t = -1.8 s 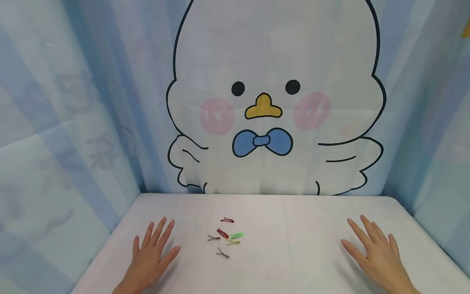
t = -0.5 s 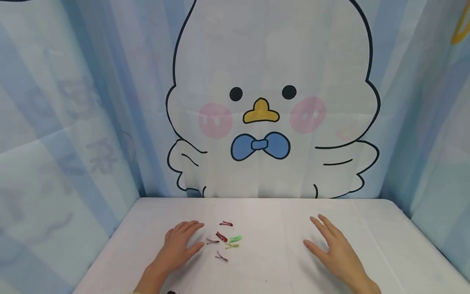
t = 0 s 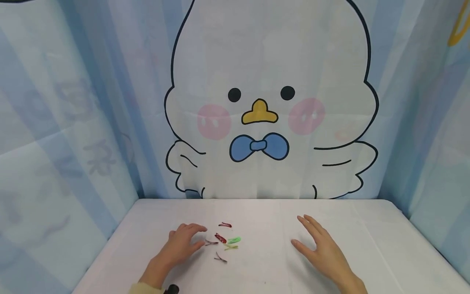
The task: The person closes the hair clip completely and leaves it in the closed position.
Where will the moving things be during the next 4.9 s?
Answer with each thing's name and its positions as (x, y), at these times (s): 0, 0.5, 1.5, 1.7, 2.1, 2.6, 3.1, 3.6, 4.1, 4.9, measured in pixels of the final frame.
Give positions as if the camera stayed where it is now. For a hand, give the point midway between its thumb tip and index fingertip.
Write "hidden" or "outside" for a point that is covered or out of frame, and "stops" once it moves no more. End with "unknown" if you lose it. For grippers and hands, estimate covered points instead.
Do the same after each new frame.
red hair clip: (212, 243) (212, 243) (212, 239) (212, 240) (218, 237) (229, 236) (241, 236) (250, 238) stops
left hand: (207, 237) (208, 236) (208, 238) (210, 236) (215, 233) (225, 231) (236, 231) (245, 233) (248, 234) (249, 235)
right hand: (295, 227) (284, 228) (273, 228) (271, 228) (269, 227) (263, 226) (259, 230) (256, 235) stops

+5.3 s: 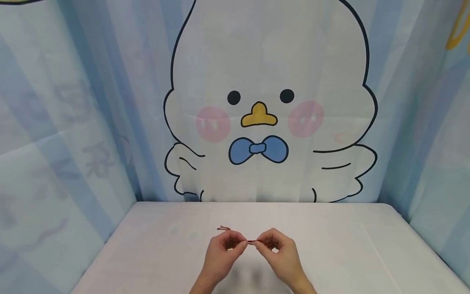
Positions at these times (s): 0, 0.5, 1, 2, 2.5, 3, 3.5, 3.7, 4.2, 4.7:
red hair clip: (251, 242) (252, 244) (253, 243) (263, 238) (267, 237) (272, 234) (280, 232) (283, 234) (287, 232) (289, 235)
left hand: (247, 239) (247, 240) (247, 239) (228, 240) (220, 247) (218, 251) stops
right hand: (257, 240) (257, 241) (255, 242) (268, 237) (272, 237) (277, 235) (286, 233) (286, 235) (291, 232) (293, 233)

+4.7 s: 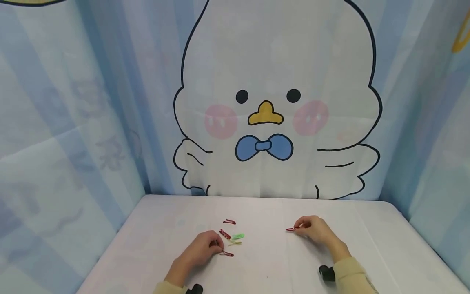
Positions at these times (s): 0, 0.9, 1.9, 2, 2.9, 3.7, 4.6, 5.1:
red hair clip: (227, 253) (229, 241) (246, 234) (247, 234) (253, 236) stops
left hand: (224, 247) (225, 239) (242, 231) (243, 231) (250, 232) stops
right hand: (296, 228) (296, 223) (275, 228) (272, 227) (259, 234) stops

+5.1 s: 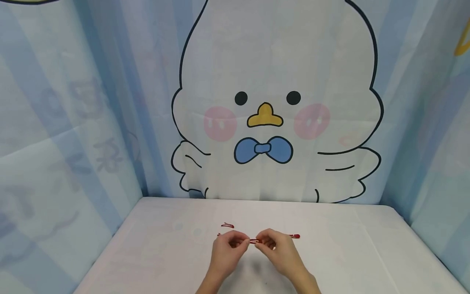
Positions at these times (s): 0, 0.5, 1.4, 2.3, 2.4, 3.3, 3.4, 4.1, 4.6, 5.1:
red hair clip: (255, 241) (253, 239) (260, 236) (277, 232) (278, 233) (289, 233) (290, 234) (294, 242) (294, 244) (297, 245)
left hand: (250, 238) (249, 236) (231, 235) (227, 236) (227, 237) (227, 240) (228, 241) (229, 243) stops
right hand: (257, 241) (257, 241) (265, 237) (280, 232) (281, 232) (292, 234) (293, 234) (297, 240) (298, 242) (300, 238)

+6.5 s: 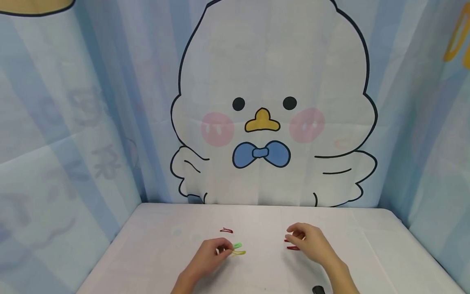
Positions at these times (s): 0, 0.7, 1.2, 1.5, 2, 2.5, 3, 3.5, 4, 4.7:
yellow hair clip: (239, 252) (248, 249) (256, 251) stops
left hand: (234, 249) (244, 246) (251, 248) stops
right hand: (287, 233) (280, 235) (269, 239) (264, 241) (261, 246) (259, 248) stops

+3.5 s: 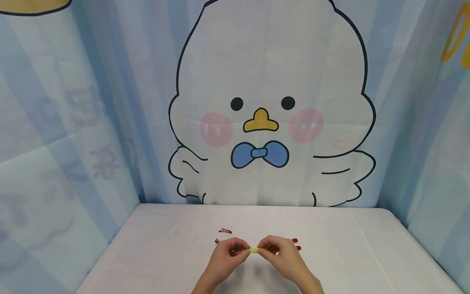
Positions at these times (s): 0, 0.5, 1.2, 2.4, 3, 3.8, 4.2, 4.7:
yellow hair clip: (254, 250) (253, 251) (255, 250) (256, 251) (255, 251) (261, 246) (265, 245) (270, 245)
left hand: (251, 247) (250, 247) (251, 248) (251, 247) (251, 248) (243, 244) (235, 243) (227, 241)
right hand: (259, 248) (258, 249) (259, 250) (258, 250) (258, 251) (265, 247) (269, 245) (274, 246)

